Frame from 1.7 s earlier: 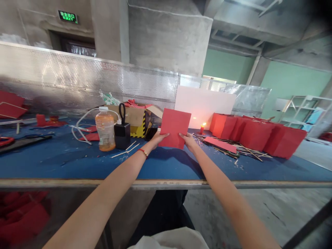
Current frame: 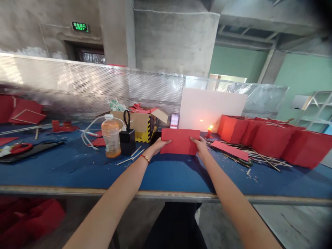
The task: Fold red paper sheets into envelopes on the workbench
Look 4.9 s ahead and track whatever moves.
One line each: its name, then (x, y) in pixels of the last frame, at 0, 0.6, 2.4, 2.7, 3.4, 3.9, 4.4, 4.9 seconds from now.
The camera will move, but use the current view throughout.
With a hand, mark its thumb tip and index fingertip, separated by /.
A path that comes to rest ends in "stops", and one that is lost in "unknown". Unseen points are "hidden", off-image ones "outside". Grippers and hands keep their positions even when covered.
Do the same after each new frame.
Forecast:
left hand: (173, 140)/(172, 137) (171, 140)/(171, 137) (164, 130)/(169, 135) (166, 131)/(169, 136) (173, 141)/(172, 137) (174, 142)/(173, 138) stops
right hand: (191, 137)/(193, 136) (193, 137)/(197, 139) (194, 138)/(199, 139) (197, 136)/(200, 136) (191, 139)/(196, 138) (194, 137)/(199, 140) stops

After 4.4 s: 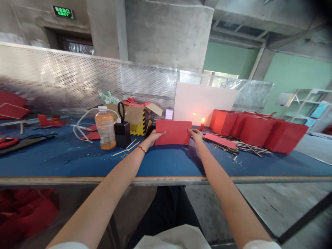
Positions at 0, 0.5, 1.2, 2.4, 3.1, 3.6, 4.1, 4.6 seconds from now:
stack of red paper sheets: (173, 133) (177, 133) (174, 135) (174, 134) (175, 134) (175, 132) (175, 148) (174, 154)
red paper sheet: hidden hidden hidden hidden hidden hidden (194, 115) (172, 136)
left hand: (168, 132)/(166, 129) (169, 132)/(167, 129) (169, 135)/(166, 131) (166, 129)/(165, 129) (166, 131)/(165, 130) (167, 127)/(167, 129) (167, 136)/(162, 135) (161, 120)/(166, 126)
right hand: (187, 128)/(191, 130) (188, 130)/(191, 130) (187, 133)/(189, 134) (189, 132)/(188, 134) (188, 133)/(189, 136) (193, 128)/(192, 127) (203, 125)/(199, 128) (185, 131)/(188, 134)

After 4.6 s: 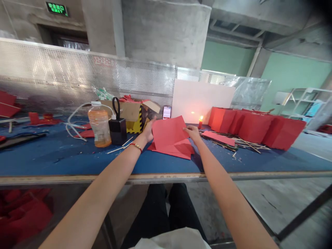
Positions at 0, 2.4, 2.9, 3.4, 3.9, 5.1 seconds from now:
red paper sheet: (170, 133) (178, 147) (178, 147) (178, 147) (176, 148) (178, 146)
narrow red paper piece: (219, 138) (222, 136) (210, 122) (209, 137) stops
left hand: (158, 116)/(163, 124) (166, 141)/(167, 141) (167, 140)/(166, 132) (169, 140)/(166, 137) (172, 142)/(171, 136) (165, 147)/(164, 141)
right hand: (183, 128)/(186, 132) (214, 141)/(213, 139) (218, 121)/(219, 116) (208, 127)/(208, 129) (179, 156)/(176, 158) (187, 149)/(189, 141)

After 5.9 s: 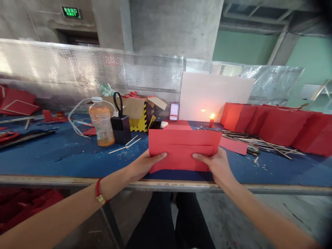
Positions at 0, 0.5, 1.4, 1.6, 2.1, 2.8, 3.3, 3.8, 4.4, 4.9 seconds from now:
red paper sheet: (184, 150) (180, 149) hidden hidden (138, 145) (145, 146) (157, 145) (166, 148) (164, 145) (120, 134)
right hand: (193, 154)/(197, 144) (199, 156)/(198, 145) (189, 163)/(182, 155) (188, 162)/(183, 157) (191, 149)/(188, 148) (194, 155)/(194, 156) (194, 158)/(194, 159) (199, 149)/(191, 139) (193, 156)/(190, 151) (187, 154)/(183, 155)

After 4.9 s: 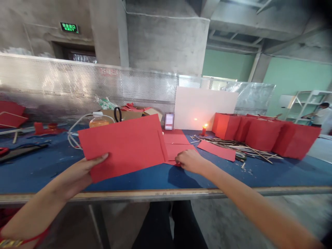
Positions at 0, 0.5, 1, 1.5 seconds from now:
red paper sheet: (124, 147) (110, 150) (122, 149) (131, 149)
left hand: (112, 153)/(115, 148) (101, 155)/(104, 152) unknown
right hand: (183, 163)/(179, 164) (177, 159)/(175, 161) stops

